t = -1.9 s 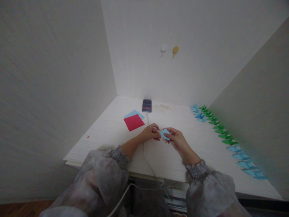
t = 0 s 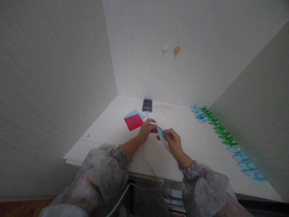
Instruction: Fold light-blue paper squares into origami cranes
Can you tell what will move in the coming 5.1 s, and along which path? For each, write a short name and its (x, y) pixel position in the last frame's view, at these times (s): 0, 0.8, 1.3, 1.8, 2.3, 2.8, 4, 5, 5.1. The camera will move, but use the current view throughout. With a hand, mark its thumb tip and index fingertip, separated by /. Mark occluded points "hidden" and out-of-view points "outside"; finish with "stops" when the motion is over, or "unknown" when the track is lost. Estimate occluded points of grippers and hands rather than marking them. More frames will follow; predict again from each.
left hand: (158, 126)/(155, 123) (160, 128)/(158, 132) (160, 127)/(159, 132) (160, 128)/(159, 131) (161, 130)/(161, 131) (161, 130)/(161, 130) (160, 130)/(161, 131) stops

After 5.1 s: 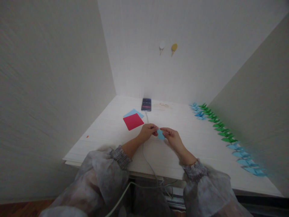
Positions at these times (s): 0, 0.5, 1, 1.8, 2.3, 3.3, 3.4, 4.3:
light-blue folded origami paper: (160, 134) (161, 138) (160, 137) (160, 134) (161, 133) (161, 131) stops
right hand: (162, 133)/(160, 129) (160, 132)/(159, 134) (161, 133)/(160, 137) (159, 133)/(159, 137) (161, 134)/(162, 137) (165, 129)/(163, 132) (164, 130)/(162, 130) (162, 131)/(162, 132)

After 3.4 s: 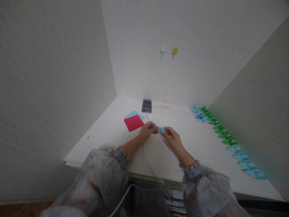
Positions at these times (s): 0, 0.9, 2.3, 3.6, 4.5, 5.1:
light-blue folded origami paper: (161, 130) (160, 132) (162, 135) stops
left hand: (159, 128)/(156, 128) (161, 132)/(160, 127) stops

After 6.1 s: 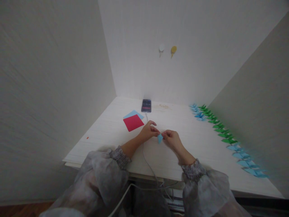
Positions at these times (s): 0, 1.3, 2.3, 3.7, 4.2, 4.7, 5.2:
light-blue folded origami paper: (160, 138) (158, 135) (159, 130) (158, 125) (159, 128) (159, 128) (160, 131)
left hand: (160, 134)/(155, 126) (159, 132)/(157, 128) (157, 128)/(157, 126) (159, 128)/(155, 123) (161, 131)/(158, 123) stops
right hand: (162, 134)/(161, 137) (161, 131)/(161, 133) (162, 130)/(161, 128) (159, 129)/(160, 125) (163, 128)/(164, 125) (163, 130)/(162, 127) (165, 128)/(163, 129)

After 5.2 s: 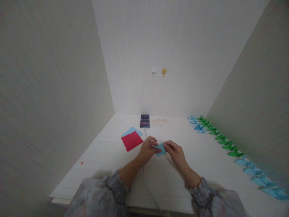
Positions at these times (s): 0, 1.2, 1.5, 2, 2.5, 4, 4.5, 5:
left hand: (162, 151)/(156, 142) (162, 151)/(156, 142) (160, 147)/(155, 140) (161, 152)/(162, 148) (159, 148)/(160, 149) (160, 150)/(157, 143) (158, 146)/(155, 141) (159, 146)/(155, 140)
right hand: (165, 145)/(163, 147) (165, 147)/(164, 145) (163, 150)/(160, 148) (164, 152)/(162, 150) (165, 151)/(162, 150) (162, 155)/(162, 153) (162, 151)/(161, 151) (163, 147)/(163, 150)

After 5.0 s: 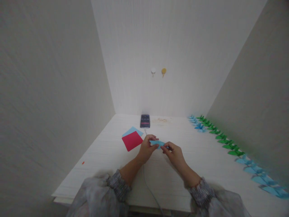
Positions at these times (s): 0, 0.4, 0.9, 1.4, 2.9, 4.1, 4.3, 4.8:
left hand: (159, 145)/(155, 140) (160, 148)/(155, 138) (158, 147)/(154, 137) (158, 147)/(153, 137) (161, 148)/(159, 143) (161, 147)/(159, 142) (160, 147)/(158, 140) (161, 148)/(160, 145)
right hand: (163, 147)/(164, 149) (163, 146)/(166, 142) (165, 144)/(164, 143) (163, 145)/(162, 147) (163, 148)/(161, 146) (163, 147)/(162, 144) (162, 146)/(163, 145) (162, 146)/(163, 149)

